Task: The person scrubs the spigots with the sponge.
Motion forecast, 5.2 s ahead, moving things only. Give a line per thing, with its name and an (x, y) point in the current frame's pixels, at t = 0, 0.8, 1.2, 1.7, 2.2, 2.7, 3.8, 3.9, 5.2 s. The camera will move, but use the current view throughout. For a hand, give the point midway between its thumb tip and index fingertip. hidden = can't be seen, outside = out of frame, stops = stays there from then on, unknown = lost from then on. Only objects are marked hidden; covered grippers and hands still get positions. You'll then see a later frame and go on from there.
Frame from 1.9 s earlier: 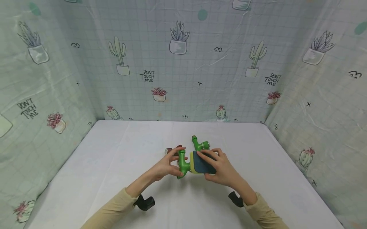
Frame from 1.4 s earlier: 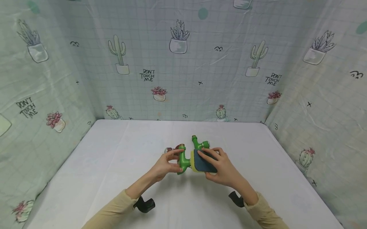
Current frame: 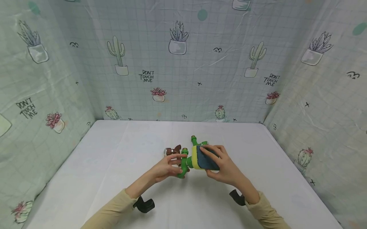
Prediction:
green spigot: (185, 165) (186, 180) (186, 172) (185, 173) (184, 175) (186, 168) (185, 160) (185, 160) (182, 159)
blue and yellow sponge: (205, 158) (200, 163) (201, 159) (198, 158) (198, 159) (202, 156) (202, 160) (202, 162) (201, 163)
left hand: (184, 164) (189, 170) (187, 168) (187, 168) (186, 169) (187, 166) (185, 156) (184, 156) (181, 156)
right hand: (202, 160) (194, 167) (196, 162) (193, 161) (192, 162) (197, 158) (196, 164) (195, 165) (195, 167)

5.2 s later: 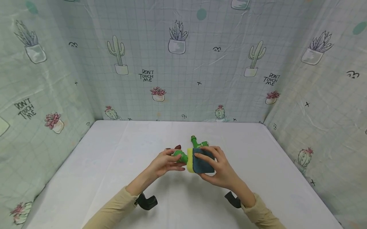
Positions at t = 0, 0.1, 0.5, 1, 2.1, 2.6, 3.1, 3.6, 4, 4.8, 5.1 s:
green spigot: (181, 157) (180, 157) (180, 156) (176, 157) (146, 156) (146, 153) stops
brown spigot: (177, 148) (177, 148) (177, 148) (177, 148) (177, 148) (177, 148) (177, 148) (177, 148) (178, 155) (187, 158) (194, 157)
blue and yellow sponge: (201, 161) (199, 161) (199, 162) (210, 163) (223, 163) (221, 162) (220, 163) (220, 164) (220, 164) (215, 164) (209, 161)
left hand: (180, 155) (181, 157) (180, 154) (170, 149) (142, 148) (143, 145) (151, 138) (178, 153) (181, 158) (184, 151) (183, 148)
right hand: (195, 165) (193, 165) (193, 167) (203, 167) (217, 166) (215, 165) (215, 166) (214, 167) (214, 167) (209, 167) (204, 165)

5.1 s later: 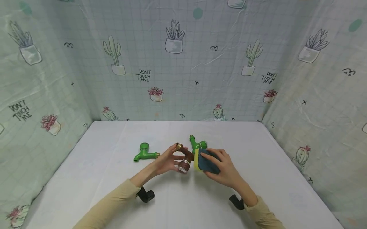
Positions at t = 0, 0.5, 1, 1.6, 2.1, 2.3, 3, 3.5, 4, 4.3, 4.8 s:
brown spigot: (187, 157) (188, 158) (190, 176) (187, 164) (185, 162) (185, 165) (183, 168) (184, 163) (183, 163) (185, 169) (186, 167)
blue and yellow sponge: (207, 161) (206, 161) (198, 159) (201, 160) (204, 164) (201, 164) (196, 158) (205, 164) (203, 163) (197, 157) (200, 159)
left hand: (181, 147) (186, 159) (191, 170) (185, 165) (180, 163) (182, 166) (184, 167) (181, 167) (181, 167) (184, 171) (183, 168)
right hand: (202, 164) (201, 163) (193, 162) (196, 164) (199, 167) (195, 166) (190, 162) (198, 167) (197, 166) (191, 160) (194, 161)

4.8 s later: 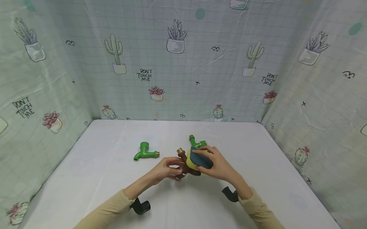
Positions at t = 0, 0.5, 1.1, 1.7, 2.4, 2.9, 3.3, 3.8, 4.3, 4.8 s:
brown spigot: (186, 166) (188, 164) (187, 172) (182, 163) (183, 165) (183, 164) (180, 152) (177, 147) (178, 149) (180, 153)
left hand: (183, 167) (185, 164) (188, 164) (182, 160) (183, 161) (183, 159) (177, 151) (173, 144) (177, 148) (176, 150)
right hand: (194, 161) (197, 164) (189, 161) (191, 160) (193, 167) (191, 159) (190, 168) (192, 169) (190, 164) (196, 166)

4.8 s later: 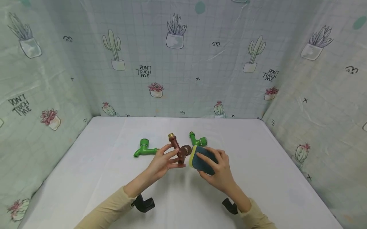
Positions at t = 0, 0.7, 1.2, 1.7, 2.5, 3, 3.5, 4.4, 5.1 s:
brown spigot: (179, 150) (183, 160) (185, 167) (187, 173) (188, 171) (187, 170) (182, 178) stops
blue and yellow sponge: (203, 160) (202, 157) (200, 155) (198, 150) (201, 153) (202, 153) (197, 156) (200, 157) (198, 153)
left hand: (176, 147) (186, 158) (187, 167) (188, 170) (187, 165) (186, 164) (190, 168) (186, 164) (187, 170)
right hand: (196, 163) (196, 161) (195, 157) (193, 153) (197, 155) (198, 157) (191, 160) (195, 161) (192, 156)

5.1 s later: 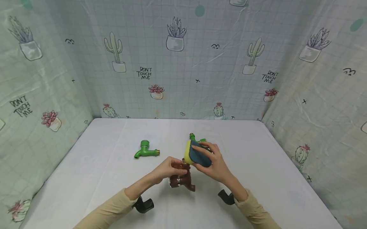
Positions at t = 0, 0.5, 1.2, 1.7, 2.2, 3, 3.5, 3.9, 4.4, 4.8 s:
brown spigot: (183, 178) (180, 164) (177, 155) (184, 168) (184, 177) (178, 163) (178, 162) (180, 163) (182, 168) (180, 169)
blue and yellow sponge: (198, 154) (197, 160) (193, 165) (202, 160) (200, 162) (199, 163) (201, 163) (202, 162) (204, 160) (201, 158)
left hand: (187, 171) (178, 155) (173, 154) (181, 164) (186, 172) (179, 157) (177, 155) (179, 158) (182, 164) (181, 163)
right hand: (192, 157) (191, 163) (187, 168) (196, 163) (195, 165) (193, 169) (195, 171) (198, 169) (200, 162) (195, 162)

